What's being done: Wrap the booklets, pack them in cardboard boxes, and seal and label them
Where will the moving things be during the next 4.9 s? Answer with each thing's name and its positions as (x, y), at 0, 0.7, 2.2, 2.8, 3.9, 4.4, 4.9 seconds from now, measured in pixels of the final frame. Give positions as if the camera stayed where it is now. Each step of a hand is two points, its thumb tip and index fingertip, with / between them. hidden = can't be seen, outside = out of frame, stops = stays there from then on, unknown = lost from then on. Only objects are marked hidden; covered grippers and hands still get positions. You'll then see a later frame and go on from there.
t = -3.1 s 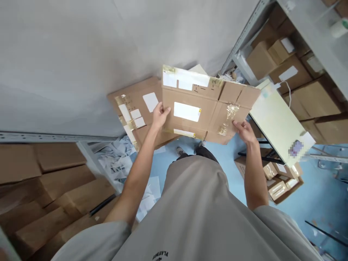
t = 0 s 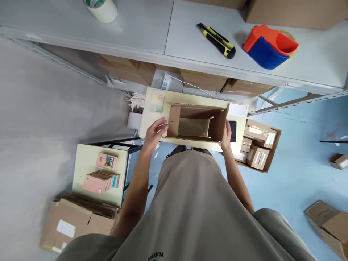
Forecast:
orange and blue tape dispenser: (270, 47) (270, 47) (270, 47) (270, 47) (270, 47) (268, 46) (229, 108)
left hand: (168, 126)/(165, 119) (234, 135)/(238, 131) (175, 132)/(163, 105) (174, 125)/(175, 116) (182, 112)/(180, 108) (242, 90)/(245, 79) (216, 130)/(211, 124)
right hand: (224, 124)/(222, 117) (229, 131)/(230, 125) (215, 134)/(215, 127) (215, 127)/(216, 122) (232, 118)/(228, 111) (262, 45)/(264, 46) (200, 135)/(210, 109)

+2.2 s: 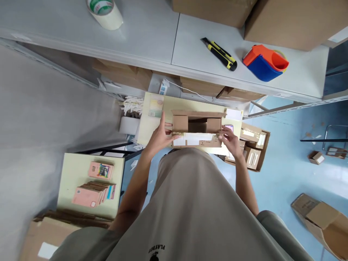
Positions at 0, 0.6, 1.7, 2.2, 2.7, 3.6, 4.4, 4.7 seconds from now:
small cardboard box: (197, 129) (198, 131) (200, 127) (196, 125) (196, 125) (196, 125) (187, 125) (191, 124)
orange and blue tape dispenser: (265, 63) (265, 63) (265, 63) (264, 61) (236, 116) (177, 139) (188, 132) (183, 126)
left hand: (180, 137)/(168, 112) (178, 130)/(179, 122) (187, 118)/(184, 115) (246, 100)/(248, 90) (226, 137)/(219, 131) (159, 130)/(167, 130) (166, 120)/(167, 125) (177, 122)/(176, 126)
right hand: (219, 138)/(217, 132) (218, 132)/(218, 127) (235, 124)/(230, 117) (260, 61)/(260, 61) (210, 142)/(217, 117) (177, 152)/(189, 142) (175, 136)/(203, 140) (171, 127)/(196, 131)

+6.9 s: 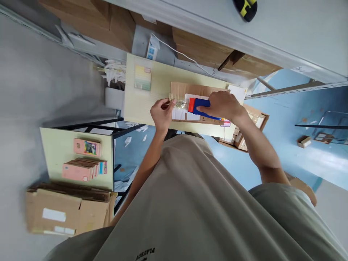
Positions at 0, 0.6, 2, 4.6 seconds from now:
small cardboard box: (191, 102) (188, 106) (214, 112) (193, 100)
orange and blue tape dispenser: (203, 108) (242, 115) (283, 55) (304, 16)
left hand: (173, 99)/(172, 101) (162, 103)/(164, 103) (287, 84)/(286, 65) unknown
right hand: (196, 109)/(208, 103) (239, 116)/(251, 119) (285, 66)/(284, 62) (218, 106)/(218, 101)

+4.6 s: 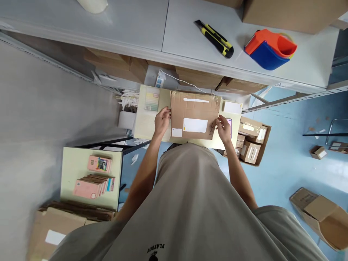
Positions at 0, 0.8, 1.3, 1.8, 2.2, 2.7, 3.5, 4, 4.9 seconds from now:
small cardboard box: (195, 116) (201, 108) (201, 108) (201, 108) (201, 108) (201, 108) (201, 108) (197, 109) (197, 115)
wrapped booklets: (152, 101) (152, 101) (151, 97) (145, 96) (136, 93) (187, 106) (198, 107) (197, 110) (194, 114)
right hand: (217, 119)/(217, 115) (226, 122)/(225, 111) (214, 120)/(215, 111) (209, 122)/(207, 114) (185, 113)/(181, 106) (199, 119)/(196, 114) (210, 103)/(205, 99) (214, 105)/(208, 103) (207, 132)/(205, 130)

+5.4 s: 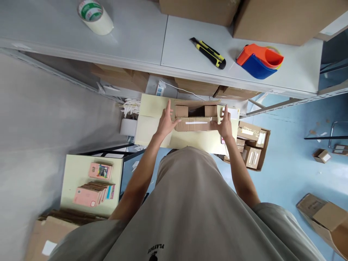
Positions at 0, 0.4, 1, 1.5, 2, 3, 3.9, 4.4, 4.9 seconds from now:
small cardboard box: (196, 117) (195, 119) (197, 127) (197, 126) (202, 128) (190, 123) stops
orange and blue tape dispenser: (259, 61) (259, 61) (259, 61) (259, 61) (259, 61) (212, 121) (186, 135) (198, 136) (185, 125)
left hand: (180, 119)/(173, 103) (180, 120)/(180, 115) (181, 122)/(180, 121) (180, 121)/(179, 121) (191, 114)/(193, 111) (207, 134)/(202, 133) (176, 124)/(178, 126) (168, 121)/(169, 124) (177, 121)/(176, 125)
right hand: (213, 119)/(221, 106) (212, 123)/(212, 115) (214, 129)/(213, 127) (216, 129)/(214, 127) (225, 121)/(224, 115) (208, 130)/(208, 124) (182, 142)/(191, 137) (185, 137)/(204, 139) (173, 126)/(192, 128)

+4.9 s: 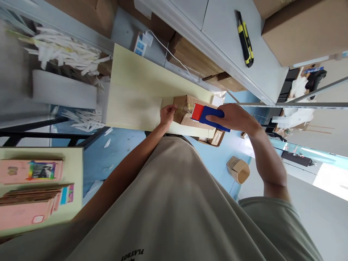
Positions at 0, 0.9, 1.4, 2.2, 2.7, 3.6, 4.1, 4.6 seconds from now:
small cardboard box: (188, 111) (196, 114) (198, 116) (200, 116) (203, 117) (205, 118) (227, 125) (227, 125)
orange and blue tape dispenser: (210, 117) (207, 118) (212, 118) (207, 118) (212, 119) (220, 121) (234, 114) (268, 67)
left hand: (178, 104)/(176, 109) (189, 116)/(189, 110) (183, 118)/(185, 110) (181, 110)/(180, 111) (180, 110)/(179, 112) (180, 110)/(180, 113) (208, 107)/(207, 98) (259, 95)/(272, 82)
right hand: (204, 117)/(217, 121) (202, 120)/(214, 122) (208, 120)/(216, 119) (206, 122)/(208, 115) unknown

